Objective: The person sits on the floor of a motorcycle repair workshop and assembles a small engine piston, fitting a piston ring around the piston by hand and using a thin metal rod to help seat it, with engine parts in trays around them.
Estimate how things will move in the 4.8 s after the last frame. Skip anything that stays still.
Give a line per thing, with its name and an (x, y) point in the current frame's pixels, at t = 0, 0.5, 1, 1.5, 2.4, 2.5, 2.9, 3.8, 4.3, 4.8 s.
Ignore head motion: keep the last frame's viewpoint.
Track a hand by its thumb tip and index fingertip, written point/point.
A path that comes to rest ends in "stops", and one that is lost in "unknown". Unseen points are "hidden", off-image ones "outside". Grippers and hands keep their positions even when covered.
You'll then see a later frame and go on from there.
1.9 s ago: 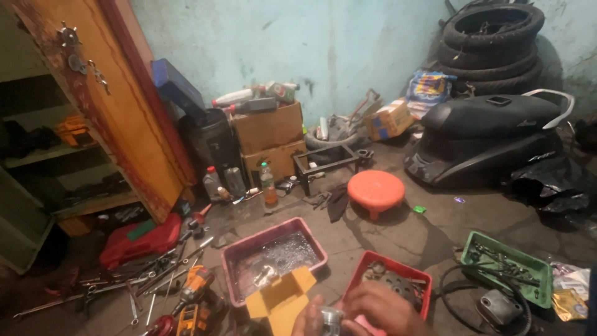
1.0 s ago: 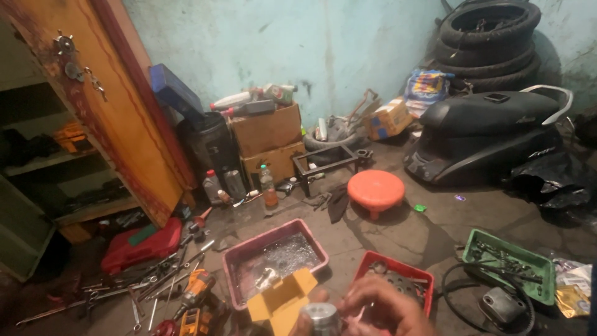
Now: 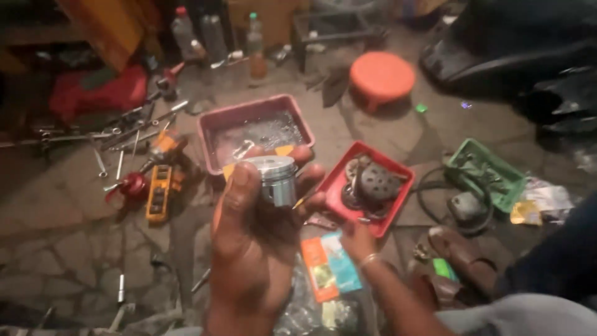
silver engine piston: (271, 181) (197, 166) (217, 180) (289, 178) (312, 199) (320, 204) (319, 209) (306, 206) (293, 201) (299, 212)
thin metal piston ring: hidden hidden hidden hidden hidden hidden (335, 251) (327, 251) (321, 251) hidden
left hand: (241, 177)/(271, 155) (194, 154)/(227, 146) (191, 169)/(217, 166) (276, 170)/(284, 157) (286, 189)/(318, 177) (291, 189)/(322, 182) (288, 190)/(326, 185) (264, 190)/(308, 183) (257, 192)/(296, 181) (240, 201)/(299, 175)
right hand: (342, 236)/(345, 231) (345, 285)/(353, 266) (338, 260)/(350, 250) (340, 231)/(330, 173) unknown

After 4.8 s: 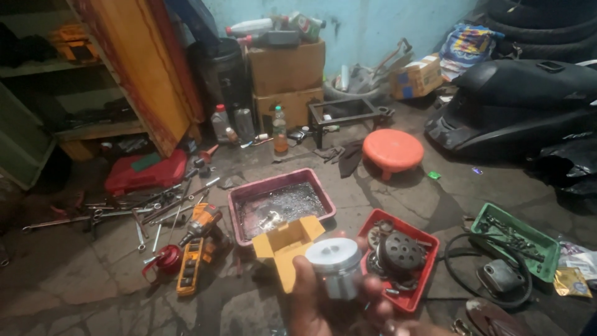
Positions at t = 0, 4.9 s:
silver engine piston: (336, 267) (347, 282)
left hand: (288, 256)/(333, 235) (324, 283)/(343, 256)
right hand: (396, 294)/(383, 255) (404, 316)/(404, 302)

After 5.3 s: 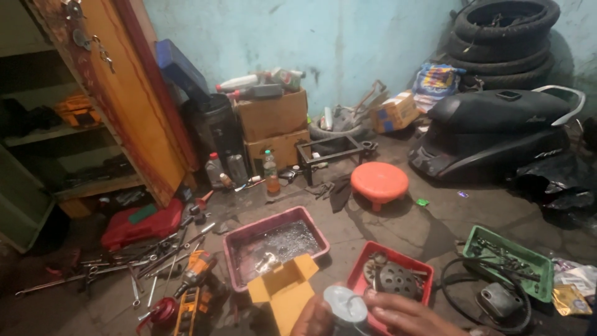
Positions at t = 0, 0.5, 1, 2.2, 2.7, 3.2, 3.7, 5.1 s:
silver engine piston: (345, 309) (365, 323) (354, 321) (352, 316) (349, 318) (356, 323) (348, 332) (346, 325)
left hand: (320, 305)/(343, 288) (340, 314)/(354, 299) (351, 321)/(341, 292) (344, 313)/(342, 294) (338, 318)/(341, 303) unknown
right hand: outside/(380, 312) outside/(377, 310) (378, 335)/(366, 307) (381, 310)/(376, 303) (375, 318)/(374, 321) (383, 326)/(380, 313) outside/(377, 327) (372, 326)/(358, 304)

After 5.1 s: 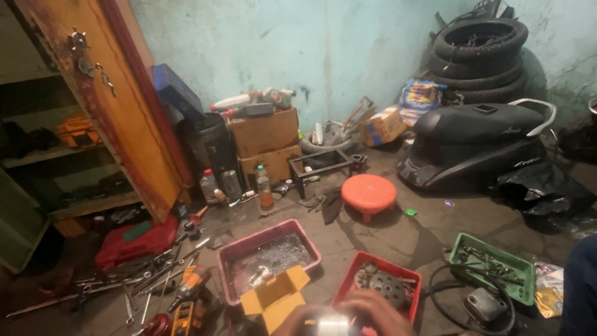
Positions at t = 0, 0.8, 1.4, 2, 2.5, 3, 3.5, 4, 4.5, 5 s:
silver engine piston: (333, 326) (343, 332) (312, 292) (323, 298) (320, 295) (309, 298) (307, 293) (310, 294) (315, 290) (311, 303)
left hand: (333, 332)/(330, 314) outside/(335, 315) (317, 298)/(306, 280) (323, 310)/(322, 288) (322, 315)/(314, 281) (319, 313)/(310, 279) (316, 304)/(309, 271) (321, 307)/(311, 269) (330, 305)/(316, 269) (326, 320)/(316, 287)
right hand: (357, 325)/(345, 306) outside/(352, 307) (331, 293)/(320, 273) (342, 305)/(327, 278) (342, 306)/(328, 273) (325, 324)/(311, 278) (320, 323)/(315, 281) (323, 318)/(313, 272) (333, 304)/(319, 267) (330, 328)/(318, 290)

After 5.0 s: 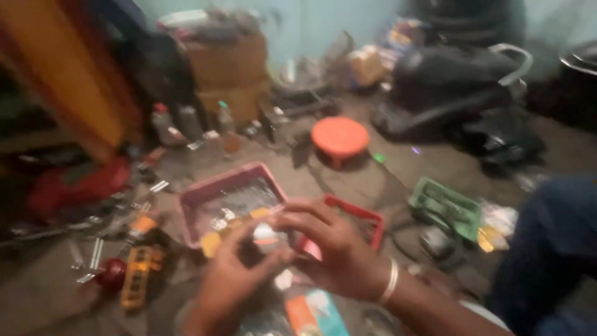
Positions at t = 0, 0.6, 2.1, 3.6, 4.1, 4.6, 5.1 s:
silver engine piston: (267, 238) (259, 235) hidden (254, 228) (257, 228) (260, 228) (264, 227)
left hand: (283, 254)/(274, 221) (262, 259)/(258, 222) (245, 258)/(242, 220) unknown
right hand: (285, 262)/(274, 224) (287, 258)/(280, 210) (238, 272)/(224, 217) (263, 250)/(256, 215) unknown

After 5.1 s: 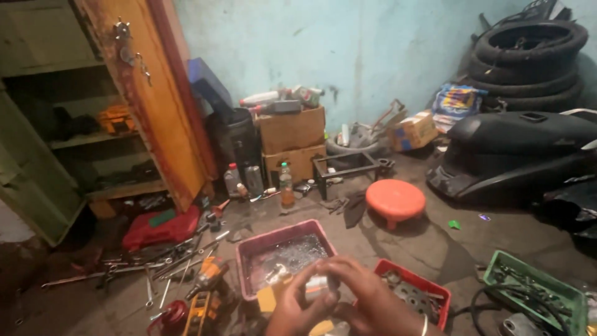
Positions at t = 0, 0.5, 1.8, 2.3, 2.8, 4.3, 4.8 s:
silver engine piston: (319, 287) (320, 281) hidden hidden outside (292, 285) (276, 267)
thin metal rod: hidden hidden hidden hidden hidden (358, 259) outside

